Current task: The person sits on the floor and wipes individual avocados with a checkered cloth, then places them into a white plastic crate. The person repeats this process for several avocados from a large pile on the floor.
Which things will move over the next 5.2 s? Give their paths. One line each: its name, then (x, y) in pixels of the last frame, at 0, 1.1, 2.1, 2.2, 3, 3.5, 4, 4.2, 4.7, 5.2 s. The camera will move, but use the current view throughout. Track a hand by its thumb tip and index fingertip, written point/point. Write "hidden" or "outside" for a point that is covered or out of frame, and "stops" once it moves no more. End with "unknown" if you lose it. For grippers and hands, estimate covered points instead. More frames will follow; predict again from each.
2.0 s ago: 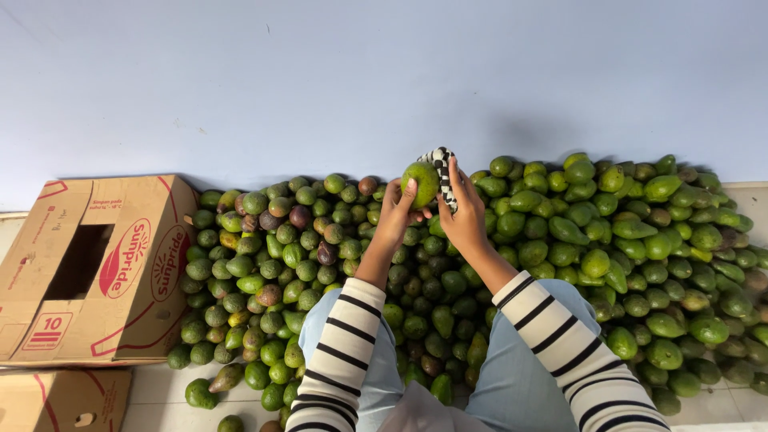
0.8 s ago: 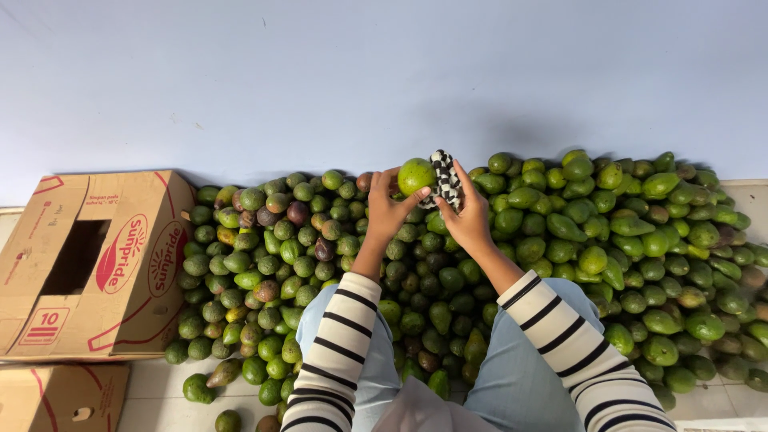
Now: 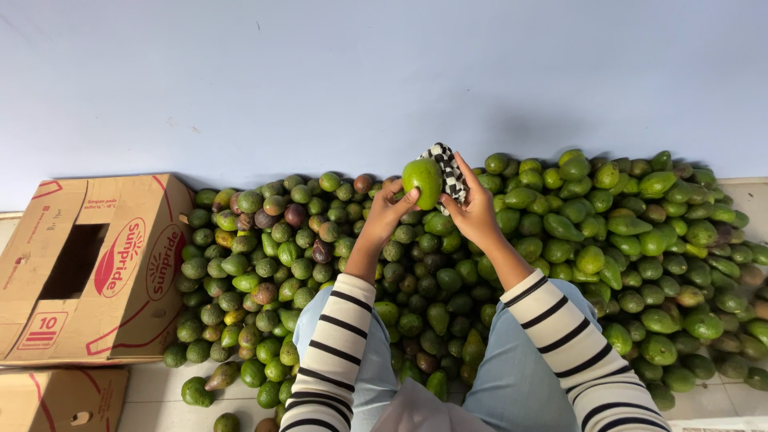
left hand: (420, 187)/(422, 177) (407, 179)/(412, 177) (426, 193)/(410, 180) (419, 187)/(413, 180) (417, 183)/(407, 172) (421, 187)/(406, 176) (427, 187)/(412, 170) (415, 180)/(411, 162) (413, 178)/(412, 166) (414, 181)/(404, 172)

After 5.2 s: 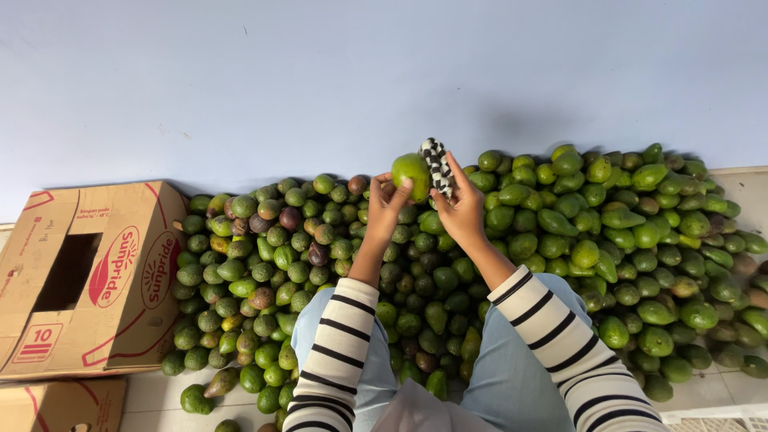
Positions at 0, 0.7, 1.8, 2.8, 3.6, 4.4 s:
smooth bright green avocado: (410, 176) (407, 174) (409, 178) (407, 177) (407, 179) (382, 166)
black and white checkered cloth: (437, 167) (435, 172) (436, 169) (435, 171) (435, 169) (427, 199)
left hand: (407, 180)/(398, 171) (395, 175)/(400, 173) (415, 187)/(404, 175) (417, 188)/(401, 169) (415, 188)/(389, 162) (386, 176)/(368, 156)
right hand: (439, 191)/(449, 155) (436, 196)/(450, 159) (438, 193)/(449, 157) (439, 196)/(449, 162) (438, 196)/(448, 161) (440, 197)/(441, 173)

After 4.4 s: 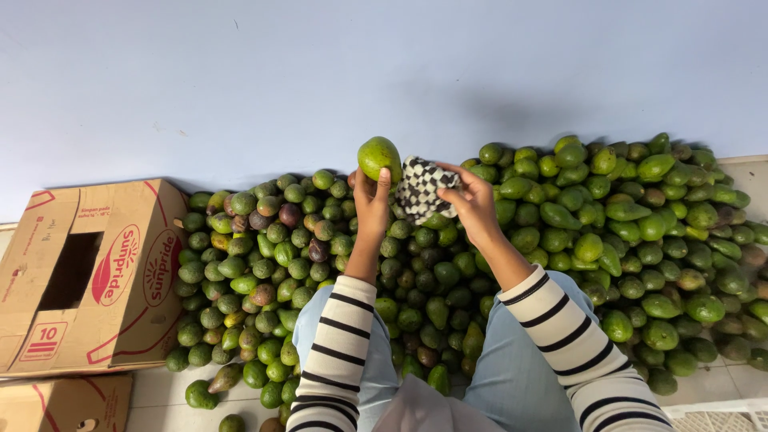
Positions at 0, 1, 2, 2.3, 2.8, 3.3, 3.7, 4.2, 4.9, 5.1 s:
smooth bright green avocado: (379, 158) (412, 175) (425, 173) (413, 176) (411, 171) (389, 167) (411, 182) (432, 182) (369, 184) (288, 212)
black and white checkered cloth: (425, 191) (438, 162) (451, 158) (441, 163) (439, 189) (436, 190) (490, 172) (502, 187) (482, 204) (477, 198)
left hand: (383, 168)/(365, 148) (426, 193)/(397, 155) (427, 193)/(407, 157) (430, 191)/(396, 158) (415, 179)/(400, 152) (409, 170)/(373, 158) (421, 171)/(397, 183) (448, 171)/(420, 181) (346, 161)/(371, 176) (260, 205)/(298, 204)
right hand: (438, 189)/(439, 164) (452, 180)/(444, 150) (451, 175)/(458, 145) (445, 183)/(451, 151) (436, 191)/(440, 166) (452, 190)/(455, 180) (497, 169)/(501, 153) (505, 208)/(489, 193) (482, 197)/(479, 182) (473, 194)/(473, 180)

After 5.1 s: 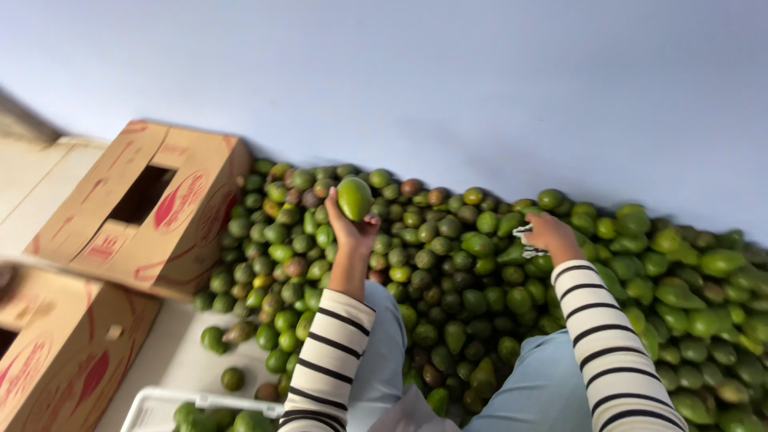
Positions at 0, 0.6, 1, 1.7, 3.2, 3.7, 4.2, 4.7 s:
smooth bright green avocado: (354, 198) outside outside outside hidden hidden hidden hidden
black and white checkered cloth: (527, 239) (516, 231) (513, 240) (525, 230) (526, 229) (526, 236) (538, 210) (510, 203)
bumpy green avocado: hidden hidden hidden hidden hidden (484, 220) (468, 189) (466, 201)
left hand: (332, 184)/(362, 193) outside outside (162, 413)/(136, 420) (468, 247)/(489, 228) (483, 238)/(484, 205) (476, 205)/(456, 179) (462, 190)/(450, 192)
right hand: (524, 233)/(526, 221) (504, 234)/(507, 220) (492, 235)/(497, 225) (524, 244)/(526, 233) (515, 245)/(513, 233) (527, 245)/(526, 243) (527, 200)/(548, 188) (504, 213)/(522, 199)

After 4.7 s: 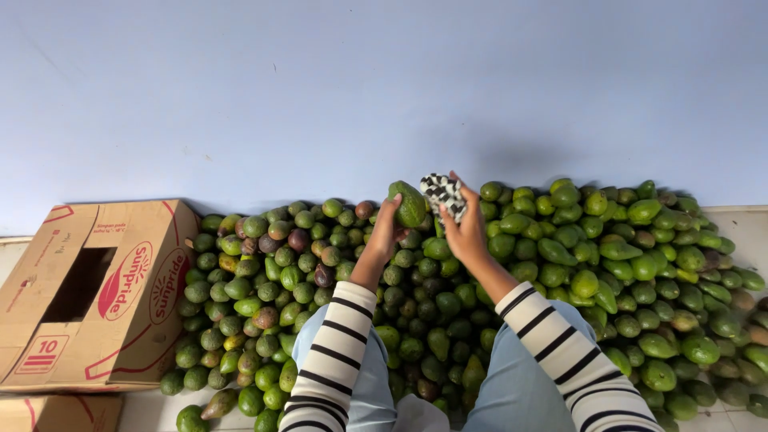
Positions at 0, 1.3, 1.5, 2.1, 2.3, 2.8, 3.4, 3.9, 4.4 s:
bumpy green avocado: (408, 204) (419, 208) (416, 202) (418, 202) (417, 197) (420, 193) (416, 193) (410, 193) (417, 198)
left hand: (400, 194)/(393, 200) (409, 198)/(421, 201) (399, 193)/(410, 197) (420, 201)/(416, 196) (419, 195)/(420, 191) (421, 201)/(414, 193) (409, 200)/(397, 184) (411, 199)/(395, 182) (424, 209)/(408, 189)
right hand: (440, 206)/(452, 189) (445, 215)/(444, 179) (455, 203)/(455, 171) (443, 215)/(450, 181) (448, 205)/(447, 171) (443, 212)/(460, 174) (433, 211)/(453, 173) (433, 215)/(447, 175) (437, 219)/(451, 179)

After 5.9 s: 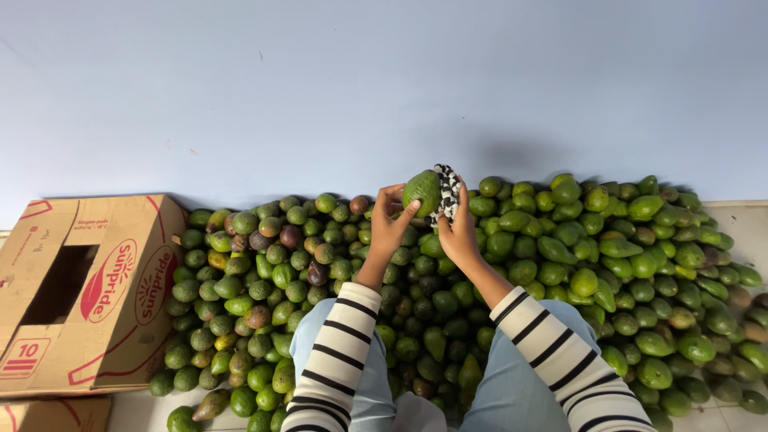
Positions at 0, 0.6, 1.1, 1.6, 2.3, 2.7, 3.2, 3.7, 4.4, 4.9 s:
black and white checkered cloth: (448, 192) (447, 193) (447, 191) (452, 191) (448, 189) (441, 190) (444, 195) (443, 192) (433, 193) (422, 198)
bumpy green avocado: (421, 193) (424, 193) (422, 198) (428, 198) (425, 200) (418, 199) (417, 196) (419, 195) (412, 199) (403, 199)
left hand: (414, 202)/(401, 185) (420, 199)/(414, 178) (416, 200)/(416, 186) (415, 198)/(420, 192) (438, 214)/(411, 182) (420, 210)/(408, 191) (421, 203)/(404, 180) (428, 208)/(412, 186) (424, 208)/(405, 196) (415, 200)/(405, 191)
right hand: (442, 213)/(459, 174) (439, 212)/(458, 174) (442, 215)/(461, 174) (443, 216)/(466, 176) (438, 218)/(463, 175) (443, 219)/(456, 173) (442, 223)/(457, 179) (443, 221)/(456, 175) (442, 221)/(445, 174) (438, 222)/(430, 183)

